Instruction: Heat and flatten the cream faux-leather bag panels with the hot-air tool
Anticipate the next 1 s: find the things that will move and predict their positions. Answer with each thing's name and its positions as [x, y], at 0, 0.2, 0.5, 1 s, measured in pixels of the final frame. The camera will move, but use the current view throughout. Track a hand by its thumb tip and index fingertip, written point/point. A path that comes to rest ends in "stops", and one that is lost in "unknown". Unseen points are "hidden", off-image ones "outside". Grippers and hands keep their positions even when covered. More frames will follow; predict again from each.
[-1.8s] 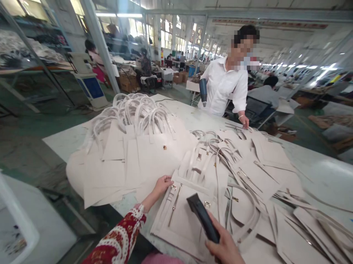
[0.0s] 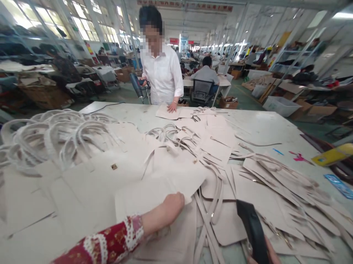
black handheld tool with hose: hidden [238, 228] [199, 235] [186, 216]
cream bag panel with buckles: [160, 189] [161, 198] [159, 203] [163, 206]
left hand: [177, 205]/[185, 201] [172, 222]/[182, 207] [167, 227]/[176, 219] [170, 235]/[173, 238]

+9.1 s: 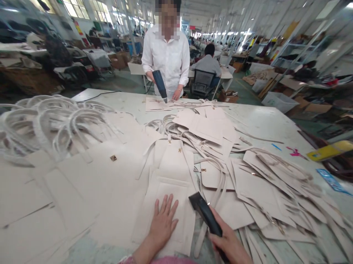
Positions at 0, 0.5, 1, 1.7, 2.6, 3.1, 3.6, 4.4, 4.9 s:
black handheld tool with hose: [205, 214] [200, 194] [187, 198] [153, 185] [167, 203] [137, 256] [146, 263] [209, 249] [221, 241]
cream bag panel with buckles: [168, 198] [168, 198] [168, 198] [168, 198] [177, 201] [180, 193] [177, 199] [168, 189] [87, 241]
left hand: [171, 219]/[178, 202] [169, 224]/[176, 207] [170, 228]/[177, 209] [174, 236]/[175, 214] [147, 215]/[150, 199] [153, 213]/[152, 204] [153, 211]/[154, 202] [151, 209]/[148, 199] [108, 166]/[110, 165]
right hand: [212, 235]/[210, 207] [203, 201]/[205, 184] [190, 212]/[193, 191] [152, 194]/[152, 175] [170, 220]/[171, 194] outside/[140, 244] outside/[157, 250] outside/[213, 238] unknown

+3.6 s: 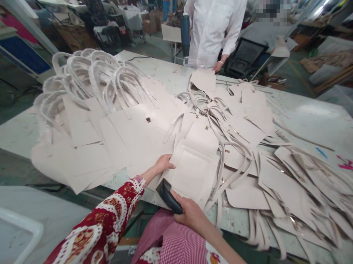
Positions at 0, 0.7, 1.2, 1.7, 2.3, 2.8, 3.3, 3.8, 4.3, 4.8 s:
black handheld tool with hose: [169, 197] [221, 208] [235, 206] [249, 205] [241, 200] [216, 162] [206, 153] [188, 165] [194, 173] [170, 177]
cream bag panel with buckles: [191, 167] [187, 157] [140, 163] [190, 171] [189, 174] [189, 174] [189, 174] [189, 177] [189, 178] [194, 171]
left hand: [174, 168]/[175, 161] [174, 164]/[172, 157] [173, 97]/[171, 99] [197, 180]/[201, 166] [196, 180]/[200, 165] [196, 186]/[201, 169] [196, 186]/[199, 169] [168, 177]/[172, 165] [163, 167]/[165, 161] [165, 156]/[168, 161]
right hand: [186, 220]/[178, 193] [226, 227]/[226, 202] unknown

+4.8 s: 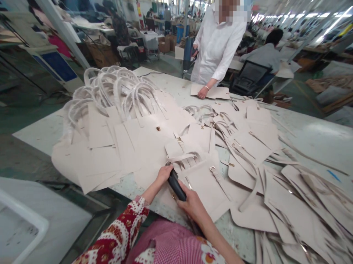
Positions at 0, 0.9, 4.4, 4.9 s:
black handheld tool with hose: [176, 185] [198, 170] hidden [223, 170]
cream bag panel with buckles: [199, 182] [195, 182] [279, 157] [279, 157]
cream bag panel with buckles: [200, 139] [200, 139] [191, 181] [188, 173]
left hand: [173, 164]/[175, 169] [186, 184]/[184, 179] [171, 175]/[175, 158] [194, 191]/[200, 180]
right hand: [183, 203]/[180, 180] [201, 187]/[202, 166] unknown

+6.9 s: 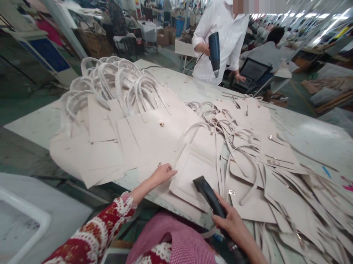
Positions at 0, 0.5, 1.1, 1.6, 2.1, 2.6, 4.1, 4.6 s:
black handheld tool with hose: [209, 197] [185, 196] [197, 196] [196, 205] [249, 236] [233, 232] [281, 248] [276, 241]
cream bag panel with buckles: [196, 172] [198, 170] [195, 174] [200, 175] [199, 172] [197, 170] [227, 184] [227, 185]
left hand: [178, 172]/[175, 172] [173, 183]/[173, 185] [168, 188]/[171, 176] [182, 189]/[183, 191] [177, 186]/[177, 181] [204, 196]/[205, 194] [215, 206]/[226, 200] [217, 192]/[222, 195]
right hand: [216, 217]/[215, 192] [195, 218]/[189, 191] [202, 216]/[199, 189] [205, 232]/[198, 199] [254, 260]/[253, 231] [245, 260]/[237, 224] outside/[289, 252] [277, 258]/[285, 245]

